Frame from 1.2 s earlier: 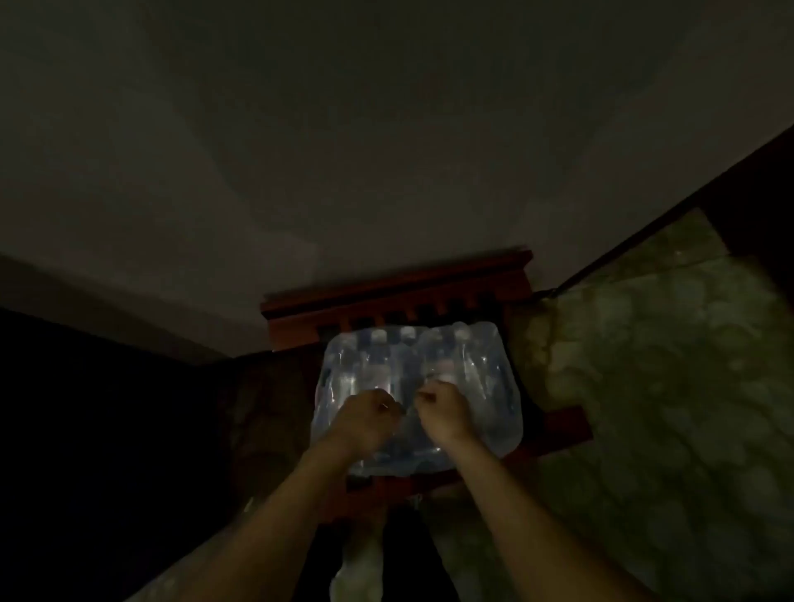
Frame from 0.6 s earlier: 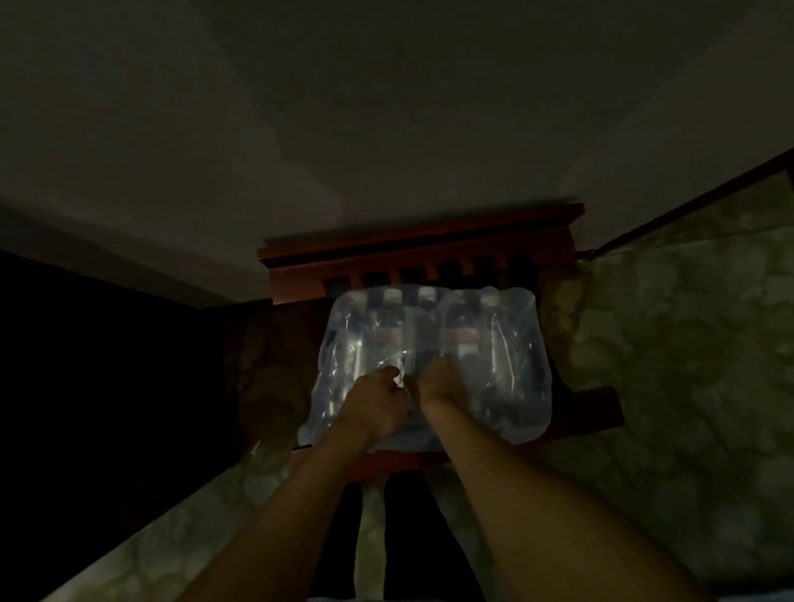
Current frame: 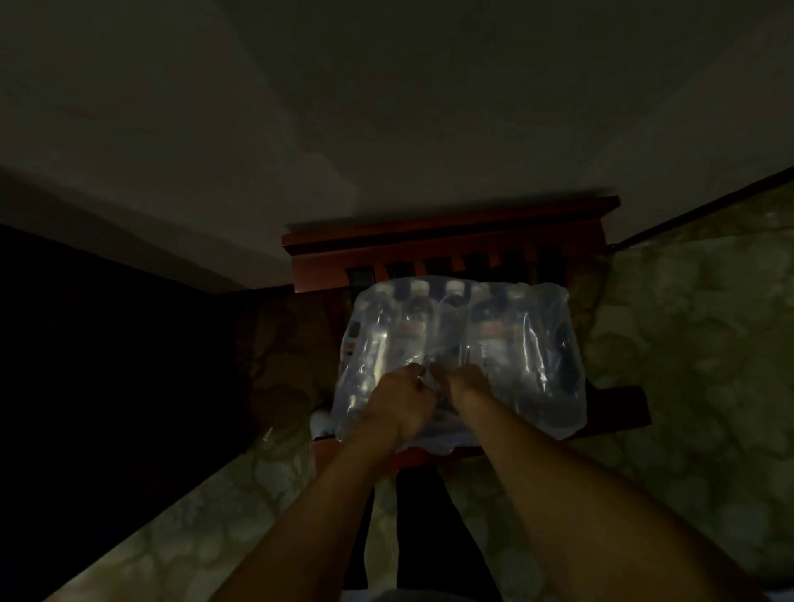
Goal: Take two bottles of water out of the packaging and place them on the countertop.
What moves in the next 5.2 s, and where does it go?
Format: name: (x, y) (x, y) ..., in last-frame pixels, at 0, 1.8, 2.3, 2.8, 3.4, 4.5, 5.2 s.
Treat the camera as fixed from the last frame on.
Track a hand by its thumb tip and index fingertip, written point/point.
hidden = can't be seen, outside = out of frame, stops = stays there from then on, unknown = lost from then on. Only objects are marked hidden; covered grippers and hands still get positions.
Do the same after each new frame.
clear water bottle with white cap: hidden (372, 381) (390, 369) (390, 354) (132, 256) hidden hidden
clear water bottle with white cap: hidden hidden (458, 377) (476, 343) (286, 224) hidden hidden
left hand: (421, 378)/(425, 373) (384, 366)/(387, 386) (401, 345)/(399, 362) (400, 331)/(414, 339) (151, 266)/(173, 189) unknown
right hand: (427, 363)/(449, 376) (405, 373)/(409, 374) (433, 348)/(443, 369) (449, 299)/(462, 328) (267, 383)/(274, 275) unknown

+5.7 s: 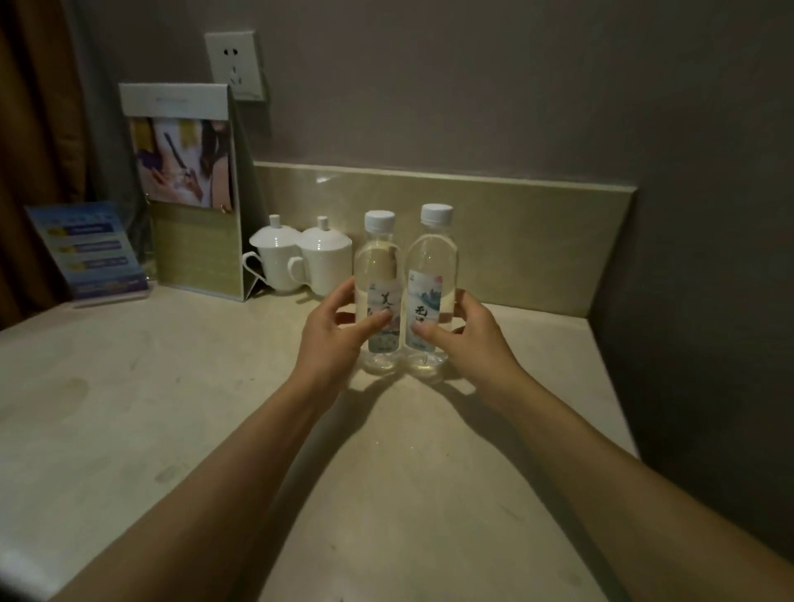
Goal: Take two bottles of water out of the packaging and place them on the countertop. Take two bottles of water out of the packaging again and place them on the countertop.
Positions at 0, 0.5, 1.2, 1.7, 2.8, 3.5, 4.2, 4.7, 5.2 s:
clear water bottle with white cap: (380, 294) (364, 269) (353, 257) (357, 258) (356, 245) (359, 241) (358, 238) (357, 239) (347, 239)
clear water bottle with white cap: (431, 293) (410, 276) (400, 264) (402, 265) (399, 253) (401, 247) (403, 246) (403, 249) (384, 242)
left hand: (386, 311)/(369, 276) (373, 287)/(365, 258) (364, 276)/(363, 255) (375, 289)/(347, 276) (367, 275)/(354, 274) (364, 275)/(354, 272) (366, 272)/(356, 271) (370, 273)/(362, 280) (411, 262)/(425, 289)
right hand: (413, 319)/(431, 292) (400, 303)/(411, 282) (385, 287)/(413, 275) (387, 296)/(418, 288) (386, 284)/(411, 278) (389, 277)/(411, 273) (393, 275)/(414, 272) (385, 280)/(423, 267) (451, 266)/(448, 283)

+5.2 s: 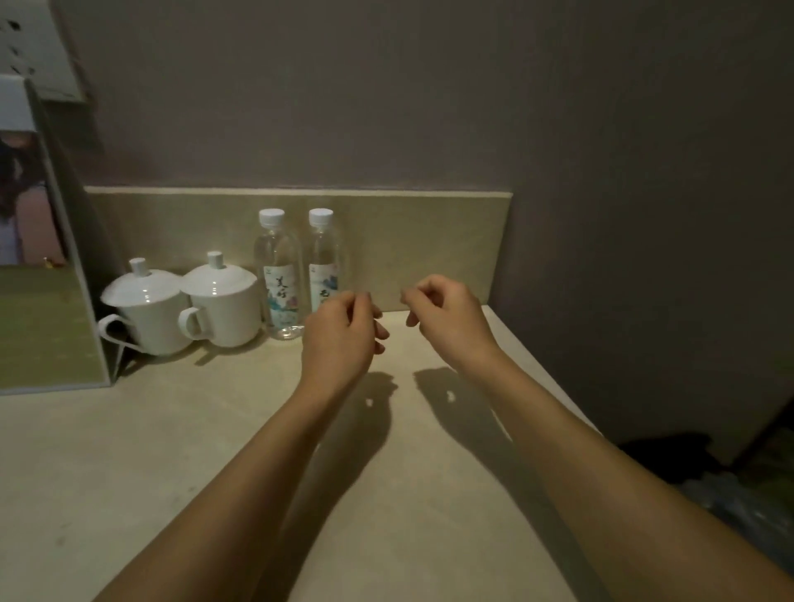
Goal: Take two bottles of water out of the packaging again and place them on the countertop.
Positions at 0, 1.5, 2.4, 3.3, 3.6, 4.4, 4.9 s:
clear water bottle with white cap: hidden hidden hidden hidden hidden (725, 509) (706, 497)
left hand: (362, 290)/(381, 315) (771, 433)/(781, 453) (720, 511)/(734, 516) (713, 518)/(725, 529) (719, 493)/(726, 519) (721, 493)/(727, 518) (704, 486)/(713, 511)
right hand: (404, 286)/(406, 304) outside/(790, 454) (721, 526)/(719, 537) (717, 530)/(706, 526) (731, 506)/(713, 502) (715, 527)/(705, 526) (712, 530)/(721, 538)

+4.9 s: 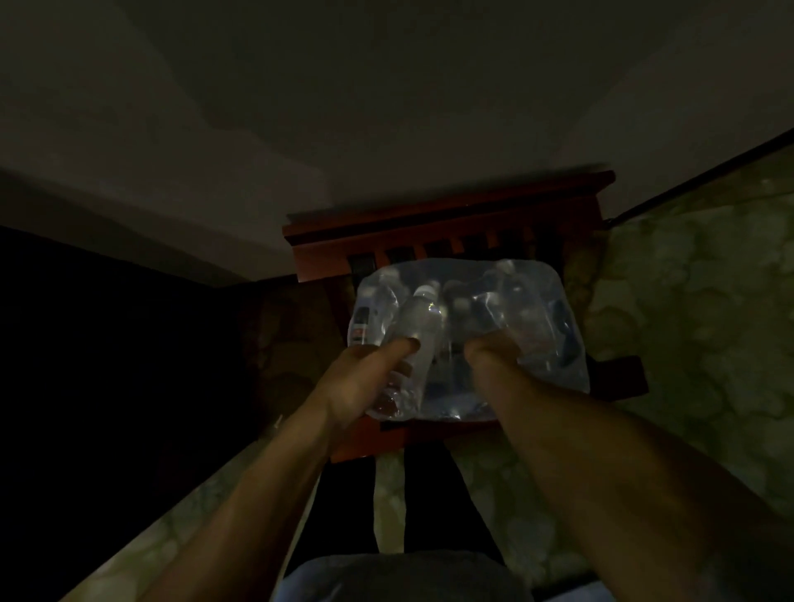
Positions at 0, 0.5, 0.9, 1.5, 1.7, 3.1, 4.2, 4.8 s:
clear water bottle with white cap: (412, 349) (413, 368) (413, 352) (377, 316) (351, 281) hidden hidden hidden
clear water bottle with white cap: hidden hidden (479, 351) (460, 322) (445, 301) hidden hidden hidden
left hand: (411, 336)/(418, 365) (412, 353)/(420, 379) (415, 338)/(421, 367) (397, 300)/(392, 319) (373, 263)/(375, 296) unknown
right hand: (471, 339)/(488, 341) (476, 338)/(476, 342) (449, 337)/(454, 341) (432, 283)/(472, 310) (433, 254)/(471, 298) unknown

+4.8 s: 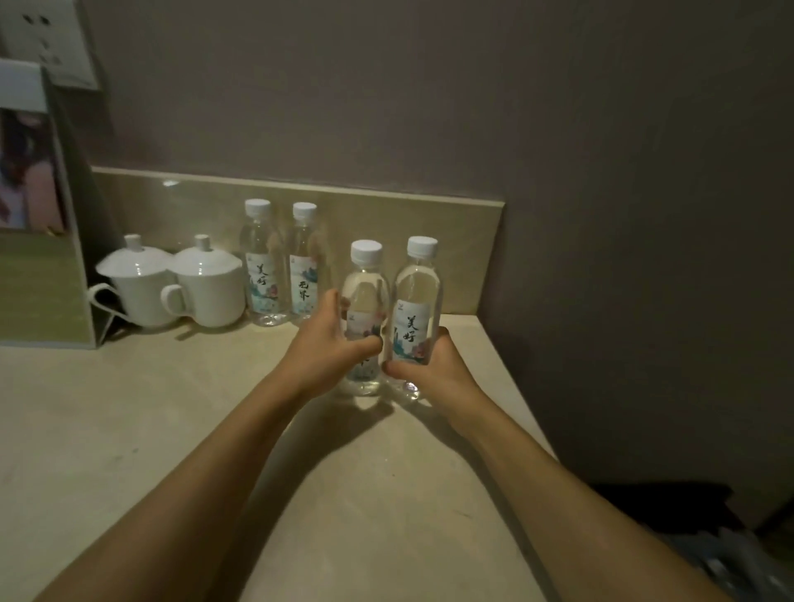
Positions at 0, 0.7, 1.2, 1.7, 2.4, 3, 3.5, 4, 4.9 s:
clear water bottle with white cap: (363, 320) (360, 319) (359, 313) (358, 306) (346, 278) (346, 274) stops
clear water bottle with white cap: (414, 319) (412, 322) (410, 315) (405, 309) (386, 283) (386, 280) (385, 274) stops
left hand: (381, 342)/(364, 302) (385, 363)/(358, 323) (382, 354)/(354, 319) (372, 347)/(338, 336) (355, 315)/(331, 309) (355, 310)/(330, 301) (354, 305)/(331, 296) (353, 303)/(336, 293) (366, 288)/(373, 306)
right hand: (382, 369)/(404, 334) (382, 378)/(401, 335) (378, 371)/(401, 330) (379, 348)/(408, 329) (363, 317)/(394, 306) (363, 313)/(393, 300) (362, 307)/(391, 297) (360, 302)/(392, 293) (398, 297)/(410, 295)

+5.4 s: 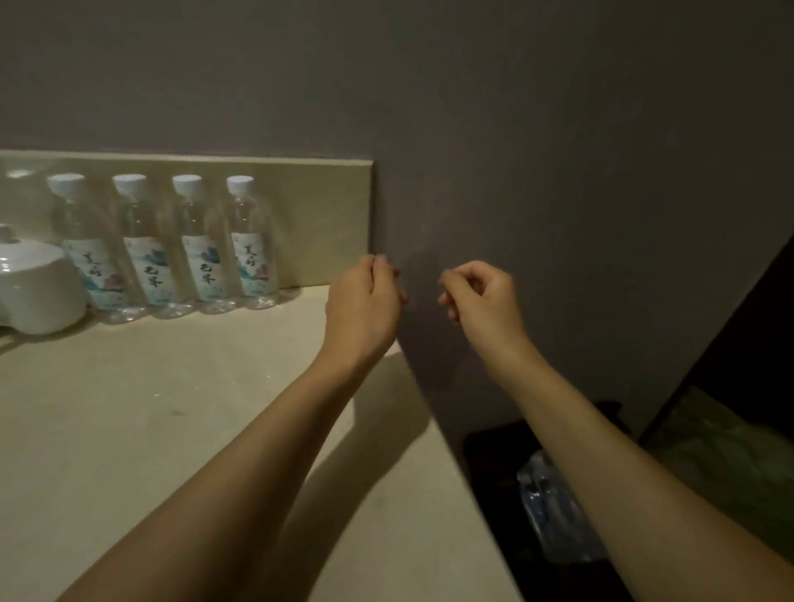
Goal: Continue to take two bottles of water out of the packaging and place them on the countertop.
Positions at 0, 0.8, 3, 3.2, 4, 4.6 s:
clear water bottle with white cap: hidden hidden (531, 494) (535, 489) (541, 429) (581, 369)
clear water bottle with white cap: hidden hidden hidden (612, 479) (611, 415) (603, 352)
left hand: (381, 251)/(402, 273) (629, 385)/(628, 402) (546, 488)/(534, 500) (547, 483)/(533, 496) (546, 411)/(528, 434) (589, 356)/(579, 370)
right hand: (444, 274)/(442, 290) (666, 394)/(666, 398) unknown

